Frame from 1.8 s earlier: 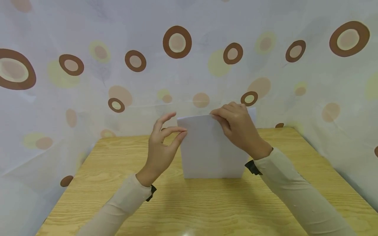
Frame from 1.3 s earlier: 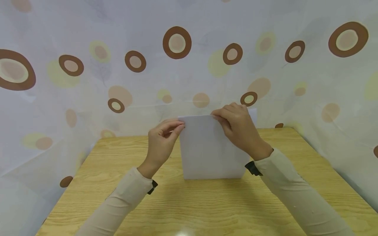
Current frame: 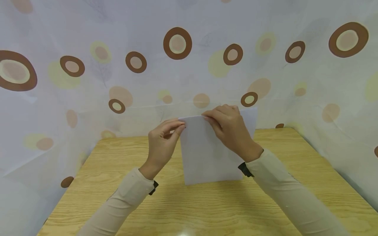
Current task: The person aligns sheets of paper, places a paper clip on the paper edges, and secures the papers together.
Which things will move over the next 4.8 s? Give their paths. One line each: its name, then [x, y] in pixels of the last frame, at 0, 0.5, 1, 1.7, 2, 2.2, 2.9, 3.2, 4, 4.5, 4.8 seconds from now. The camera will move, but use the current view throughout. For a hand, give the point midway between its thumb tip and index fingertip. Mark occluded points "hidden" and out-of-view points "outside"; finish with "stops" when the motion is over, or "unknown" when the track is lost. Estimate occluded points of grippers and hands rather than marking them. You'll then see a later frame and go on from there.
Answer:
small red paper clip: [185, 125] [184, 122] [183, 113] [188, 116] [188, 116] [188, 116] [188, 118] [187, 118] [186, 117] stops
left hand: [190, 125] [189, 124] [187, 112] [192, 117] stops

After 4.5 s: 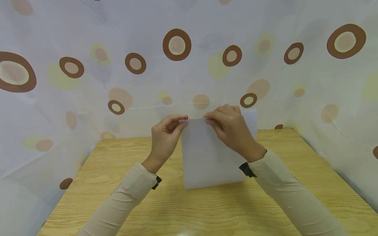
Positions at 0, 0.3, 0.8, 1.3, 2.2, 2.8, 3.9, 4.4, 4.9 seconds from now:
left hand: [192, 120] [191, 120] [191, 121] [191, 121] [193, 128] [192, 129] [187, 117] stops

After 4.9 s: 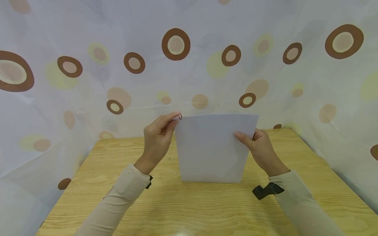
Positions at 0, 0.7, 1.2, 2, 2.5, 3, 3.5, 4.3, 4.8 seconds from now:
small red paper clip: [180, 117] [180, 117] [181, 118] [179, 117] [179, 118] [179, 119] [179, 120] [179, 124] [178, 127]
left hand: [183, 117] [184, 117] [186, 118] [183, 119] [183, 119] [183, 119] [183, 119] [192, 148] [189, 158]
right hand: [237, 132] [238, 132] [238, 133] [236, 135] [235, 135] [235, 135] [234, 135] [235, 146] [242, 157]

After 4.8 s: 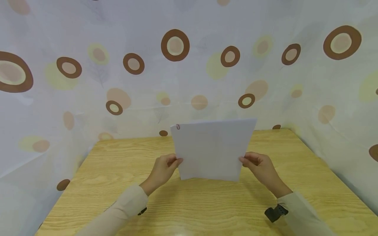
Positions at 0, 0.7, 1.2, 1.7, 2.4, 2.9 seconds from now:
stack of white paper sheets: [211, 151] [211, 156] [210, 167] [210, 172] stops
small red paper clip: [178, 127] [184, 113] [186, 130] [185, 142] stops
left hand: [188, 159] [188, 164] [189, 168] [188, 174] stops
right hand: [241, 158] [242, 159] [237, 162] [236, 168] stops

